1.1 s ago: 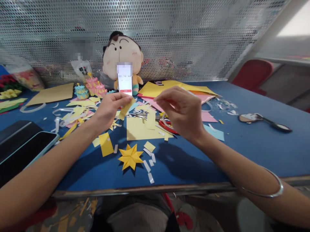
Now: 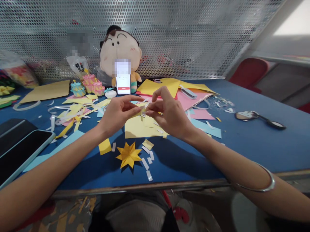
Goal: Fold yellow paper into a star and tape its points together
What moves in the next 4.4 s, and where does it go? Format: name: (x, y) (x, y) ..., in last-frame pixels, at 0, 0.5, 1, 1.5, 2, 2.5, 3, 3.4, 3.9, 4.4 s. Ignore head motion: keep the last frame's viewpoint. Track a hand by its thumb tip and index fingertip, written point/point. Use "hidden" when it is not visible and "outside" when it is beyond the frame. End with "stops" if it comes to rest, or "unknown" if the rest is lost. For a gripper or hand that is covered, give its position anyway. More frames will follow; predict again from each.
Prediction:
left hand: (145, 109)/(146, 101) (147, 110)/(147, 102) (149, 112)/(145, 104) (147, 112)/(143, 114) (148, 108)/(145, 109) (147, 109)/(147, 109) (147, 109)/(147, 108) (146, 108)/(147, 108) (146, 109)/(147, 108) (144, 106)/(143, 100)
right hand: (148, 113)/(153, 104) (148, 112)/(155, 104) (145, 112)/(153, 105) (147, 108)/(148, 109) (146, 107)/(144, 111) (146, 108)/(144, 113) (145, 108)/(144, 114) (145, 109)/(143, 113) (146, 108)/(145, 115) (157, 106)/(150, 101)

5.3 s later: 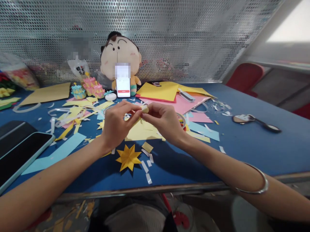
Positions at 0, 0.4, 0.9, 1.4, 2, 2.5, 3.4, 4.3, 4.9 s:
pale yellow paper strip: (142, 112) (142, 114) (139, 122) (139, 124) (138, 120) (135, 112) (132, 112) (128, 115) (138, 124)
thin white tape roll: (165, 122) (165, 122) (165, 122) (165, 122) (165, 122) (158, 117) (149, 115) (151, 96) (159, 119)
left hand: (142, 110)/(144, 111) (142, 111)/(145, 114) (142, 111)/(143, 114) (132, 104)/(132, 109) (143, 116)/(138, 99) (133, 115)/(142, 119) (143, 115)/(141, 113) (138, 106)/(138, 109) (139, 119)/(148, 103)
right hand: (139, 115)/(143, 116) (141, 116)/(145, 118) (142, 115)/(147, 118) (142, 118)/(144, 119) (148, 111)/(149, 102) (161, 122)/(166, 123) (147, 116)/(145, 120) (160, 100)/(156, 107) (144, 108)/(145, 105)

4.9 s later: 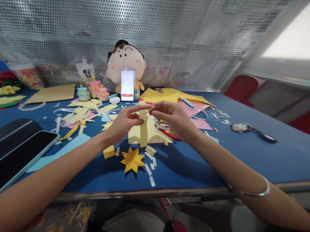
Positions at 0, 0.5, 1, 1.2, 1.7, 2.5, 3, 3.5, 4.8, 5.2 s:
pale yellow paper strip: (143, 127) (134, 113) (144, 117) (142, 122) (138, 124) (141, 120) (141, 120) (140, 126) (143, 125) (143, 125)
left hand: (145, 122)/(154, 108) (139, 116)/(141, 90) (147, 120)/(152, 106) (147, 118)/(152, 108) (145, 119)/(147, 122) (150, 115)/(148, 119) (148, 119)/(149, 97) (151, 118)/(150, 106) (149, 124)/(152, 127) (150, 124)/(152, 128)
right hand: (151, 112)/(151, 109) (154, 120)/(159, 120) (155, 110)/(159, 114) (161, 109)/(169, 113) (151, 125)/(154, 126) (150, 116)/(153, 119) (165, 103)/(171, 106) (161, 109)/(161, 109) (160, 116)/(166, 111) (159, 115)/(167, 111)

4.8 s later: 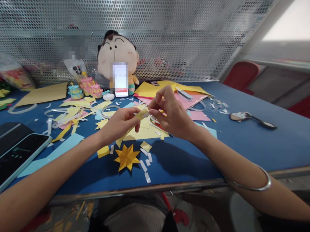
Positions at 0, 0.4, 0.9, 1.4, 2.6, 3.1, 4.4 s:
left hand: (141, 120)/(144, 122) (142, 120)/(145, 124) (147, 116)/(140, 128) (143, 121)/(140, 131) (141, 116)/(140, 119) (143, 115)/(142, 123) (144, 118)/(142, 125)
right hand: (151, 110)/(157, 105) (151, 110)/(158, 105) (148, 113)/(152, 108) (146, 115)/(150, 108) (146, 110)/(146, 115) (144, 114)/(143, 118) (144, 116)/(143, 121)

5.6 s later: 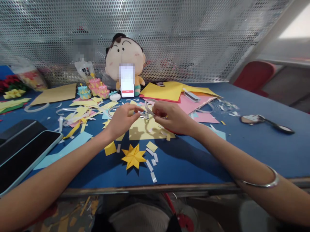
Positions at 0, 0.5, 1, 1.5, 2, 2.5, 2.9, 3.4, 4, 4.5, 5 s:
pale yellow paper strip: (132, 107) (133, 106) (130, 104) (130, 104) (129, 119) (118, 117) (128, 118) (131, 116) (130, 114) (138, 110) (142, 112)
thin white tape roll: (151, 107) (152, 114) (155, 114) (153, 112) (152, 107) (167, 87) (157, 110) (157, 111) (157, 111) (157, 111) hidden
left hand: (139, 113)/(144, 112) (144, 113)/(143, 114) (145, 113)/(143, 106) (145, 110)/(143, 113) (148, 110)/(142, 115) (136, 98)/(132, 99) (139, 108)/(145, 101) (142, 111)/(151, 107) (142, 110)/(146, 89) (146, 111)/(143, 89) (148, 116)/(147, 95)
right hand: (157, 116)/(158, 116) (150, 113)/(148, 114) (149, 113)/(147, 117) (147, 111)/(143, 109) (146, 110)/(142, 113) (171, 96)/(161, 97) (152, 108)/(147, 96) (154, 105)/(151, 111) (168, 98)/(166, 103) (154, 108)/(153, 110) (152, 110)/(161, 100)

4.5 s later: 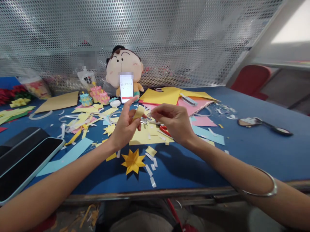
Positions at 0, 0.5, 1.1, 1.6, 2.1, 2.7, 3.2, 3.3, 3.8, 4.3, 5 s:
pale yellow paper strip: (138, 116) (141, 118) (143, 120) (141, 123) (142, 121) (139, 123) (141, 123) (141, 122) (142, 123) (142, 121) (136, 120)
left hand: (145, 118)/(141, 97) (147, 122)/(146, 103) (148, 125)/(149, 106) (143, 126)/(147, 111) (147, 123)/(146, 112) (148, 120)/(146, 126) (149, 121)/(147, 125) (149, 122)/(147, 127) (149, 122)/(147, 128) (148, 120)/(147, 126) (145, 114)/(143, 116)
right hand: (152, 114)/(151, 116) (151, 116)/(159, 107) (153, 117)/(161, 110) (146, 121)/(151, 116) (146, 119)/(152, 109) (150, 115)/(150, 120) (149, 118)/(147, 122) (149, 119)/(147, 124) (149, 121)/(147, 127) (146, 118)/(146, 122) (155, 118)/(153, 108)

